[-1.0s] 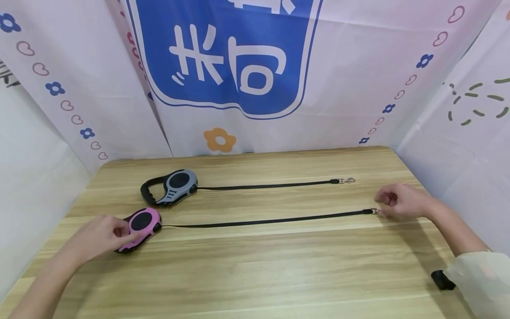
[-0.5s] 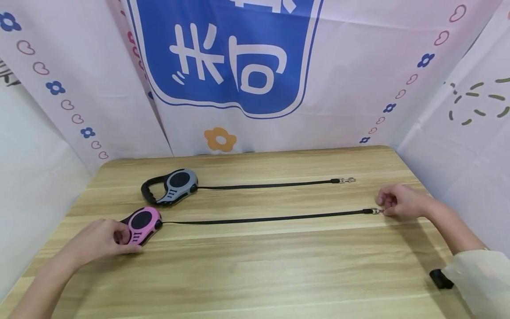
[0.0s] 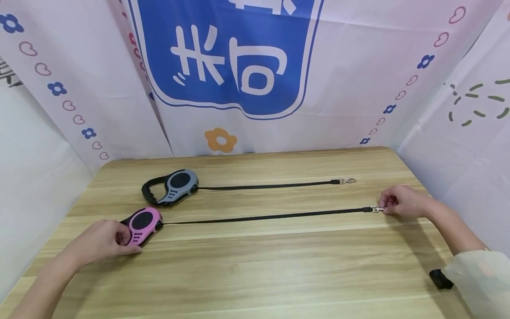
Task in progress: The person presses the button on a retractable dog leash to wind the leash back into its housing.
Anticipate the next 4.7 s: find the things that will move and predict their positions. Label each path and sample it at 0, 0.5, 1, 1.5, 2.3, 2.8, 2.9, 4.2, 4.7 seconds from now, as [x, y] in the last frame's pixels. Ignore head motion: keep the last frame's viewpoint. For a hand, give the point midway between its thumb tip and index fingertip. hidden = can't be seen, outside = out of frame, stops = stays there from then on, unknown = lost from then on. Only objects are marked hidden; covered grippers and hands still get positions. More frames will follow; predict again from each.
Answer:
pink retractable dog leash: [141, 227] [141, 224] [137, 217] [137, 214] [137, 211] stops
left hand: [127, 249] [123, 245] [122, 224] [125, 212] [128, 203] [129, 201] [129, 201] [128, 196] [124, 192]
right hand: [375, 211] [377, 208] [377, 204] [377, 203] [376, 199] [376, 199] [377, 199] [379, 193] [383, 182]

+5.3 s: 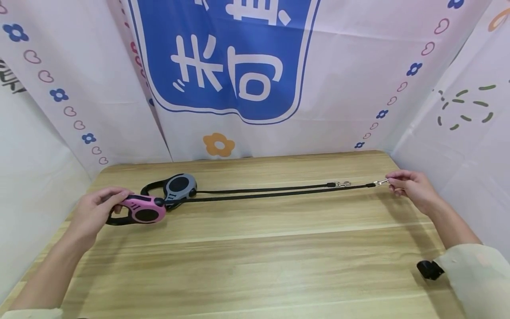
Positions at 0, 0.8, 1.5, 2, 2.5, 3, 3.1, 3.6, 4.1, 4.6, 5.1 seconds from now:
pink retractable dog leash: [141, 210] [143, 209] [142, 210] [147, 208] [149, 208] [152, 209] [153, 209] [157, 211] [158, 211] [161, 212] [165, 211]
left hand: [125, 192] [124, 192] [122, 193] [126, 191] [130, 191] [133, 190] [133, 190] [140, 193] [142, 194] [145, 196] [150, 194]
right hand: [379, 179] [379, 177] [379, 179] [371, 179] [370, 179] [367, 180] [367, 180] [362, 183] [359, 184] [359, 187] [358, 190]

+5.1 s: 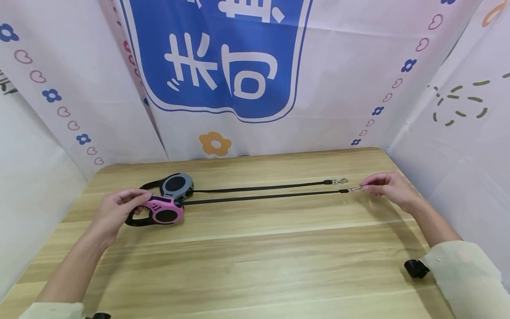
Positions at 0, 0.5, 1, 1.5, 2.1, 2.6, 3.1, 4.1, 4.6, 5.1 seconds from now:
pink retractable dog leash: [161, 211] [165, 210] [170, 209] [173, 210] [173, 210] [175, 211] [174, 211] [180, 213] [182, 213] [185, 213]
left hand: [146, 194] [151, 194] [156, 192] [158, 193] [159, 195] [160, 196] [160, 197] [165, 199] [166, 201] [169, 200]
right hand: [354, 187] [354, 188] [354, 188] [351, 187] [349, 189] [347, 191] [346, 191] [343, 193] [341, 194] [338, 194]

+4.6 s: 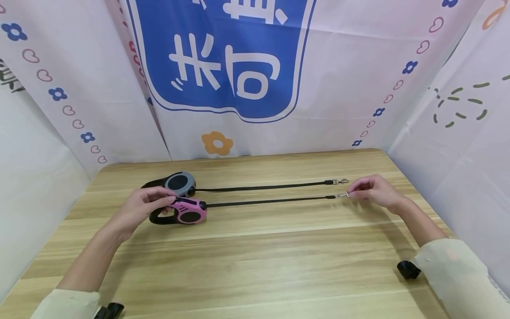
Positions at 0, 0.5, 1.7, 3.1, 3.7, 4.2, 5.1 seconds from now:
pink retractable dog leash: [185, 211] [188, 211] [193, 210] [198, 210] [200, 211] [202, 212] [205, 210]
left hand: [169, 199] [172, 198] [177, 197] [183, 196] [185, 197] [186, 197] [190, 197]
right hand: [342, 194] [339, 194] [332, 196] [326, 196] [322, 195] [318, 194] [315, 197]

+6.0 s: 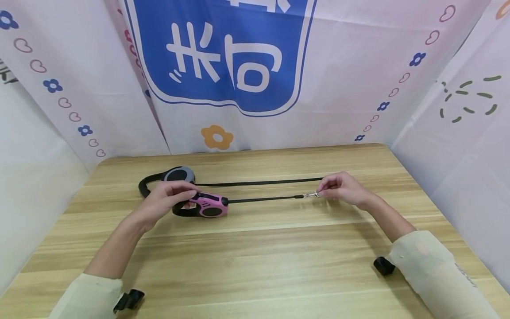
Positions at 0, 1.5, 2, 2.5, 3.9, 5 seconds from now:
pink retractable dog leash: [206, 206] [215, 203] [217, 203] [218, 203] [225, 203] [233, 204]
left hand: [190, 192] [198, 190] [200, 189] [202, 189] [208, 190] [218, 192]
right hand: [311, 194] [303, 194] [302, 194] [300, 195] [291, 197] [283, 200]

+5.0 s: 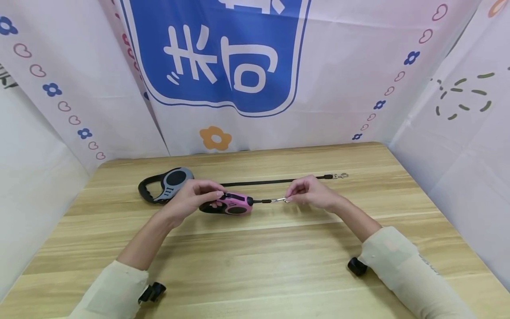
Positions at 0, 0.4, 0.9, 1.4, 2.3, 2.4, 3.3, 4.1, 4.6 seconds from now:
pink retractable dog leash: [231, 204] [232, 204] [232, 204] [233, 203] [243, 202] [245, 203] [260, 208] [259, 216] [258, 224]
left hand: [216, 192] [217, 192] [218, 191] [219, 189] [226, 189] [228, 190] [246, 198] [244, 219] [242, 233]
right hand: [281, 199] [276, 200] [273, 199] [274, 200] [277, 202] [278, 199] [293, 189] [306, 184] [315, 183]

